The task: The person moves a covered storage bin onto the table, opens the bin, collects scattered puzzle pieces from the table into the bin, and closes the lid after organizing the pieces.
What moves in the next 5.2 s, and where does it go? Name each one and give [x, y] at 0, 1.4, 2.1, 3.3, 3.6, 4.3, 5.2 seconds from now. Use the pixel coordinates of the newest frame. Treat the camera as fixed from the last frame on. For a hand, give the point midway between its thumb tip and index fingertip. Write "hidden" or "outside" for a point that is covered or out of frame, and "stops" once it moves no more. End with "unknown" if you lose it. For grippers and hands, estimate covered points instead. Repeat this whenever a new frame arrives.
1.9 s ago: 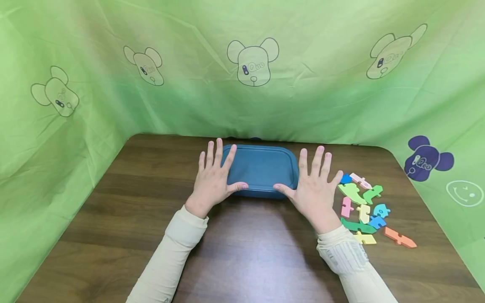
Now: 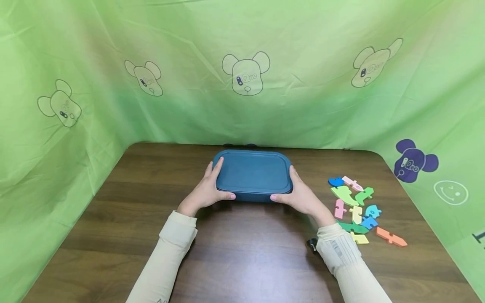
blue plastic lid: [252, 172] [223, 153] [187, 152] [159, 163] [157, 166] [159, 173] [164, 179]
left hand: [242, 176] [206, 159] [169, 159] [142, 170] [141, 172] [146, 178] [152, 185]

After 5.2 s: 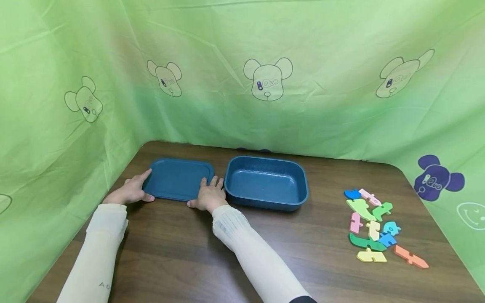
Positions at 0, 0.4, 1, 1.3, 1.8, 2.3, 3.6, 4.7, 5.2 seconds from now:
left hand: [165, 184] [163, 183] [188, 163] [212, 165] [253, 179] [254, 181] unknown
right hand: [209, 189] [206, 186] [217, 168] [252, 163] [308, 173] [354, 183] [438, 261] [431, 265] [432, 264]

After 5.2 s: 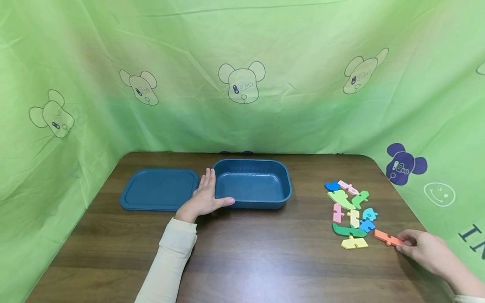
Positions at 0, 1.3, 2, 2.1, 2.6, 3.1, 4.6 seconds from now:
orange puzzle piece: [390, 239] [374, 209] [358, 198] [356, 197] [341, 190] [325, 182] [273, 156]
right hand: [408, 243] [393, 211] [377, 199] [375, 198] [360, 192] [343, 184] [293, 157]

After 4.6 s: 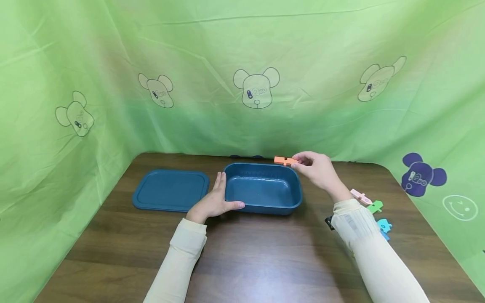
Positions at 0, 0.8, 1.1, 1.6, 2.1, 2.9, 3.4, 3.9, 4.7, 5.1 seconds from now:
orange puzzle piece: [286, 161] [259, 158] [251, 157] [247, 162] [244, 167] [246, 190] stops
right hand: [305, 163] [277, 158] [269, 157] [264, 162] [261, 168] [265, 165] [284, 162] [326, 171] [391, 192] [397, 201]

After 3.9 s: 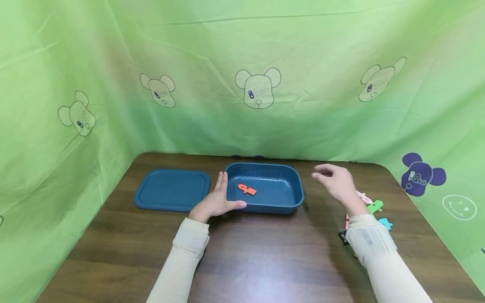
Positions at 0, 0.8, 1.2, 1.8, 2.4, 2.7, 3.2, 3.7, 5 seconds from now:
green hooked puzzle piece: [375, 207] [375, 207] [375, 207] [376, 208] [384, 211] [385, 210] [387, 204] [379, 197] [362, 189]
right hand: [326, 171] [391, 191] [397, 200] [394, 206] [408, 215] [410, 212] [412, 208] [401, 201] [383, 192]

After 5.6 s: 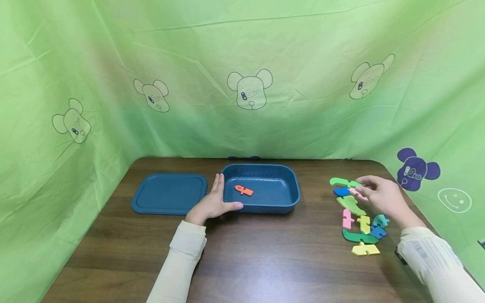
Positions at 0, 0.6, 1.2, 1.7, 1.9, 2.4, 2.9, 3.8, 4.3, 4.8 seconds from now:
green hooked puzzle piece: [346, 183] [335, 181] [320, 179] [310, 179] [305, 178] [295, 181] [284, 183] [278, 188] stops
right hand: [368, 185] [357, 183] [343, 180] [332, 179] [328, 179] [317, 181] [306, 182] [298, 187] stops

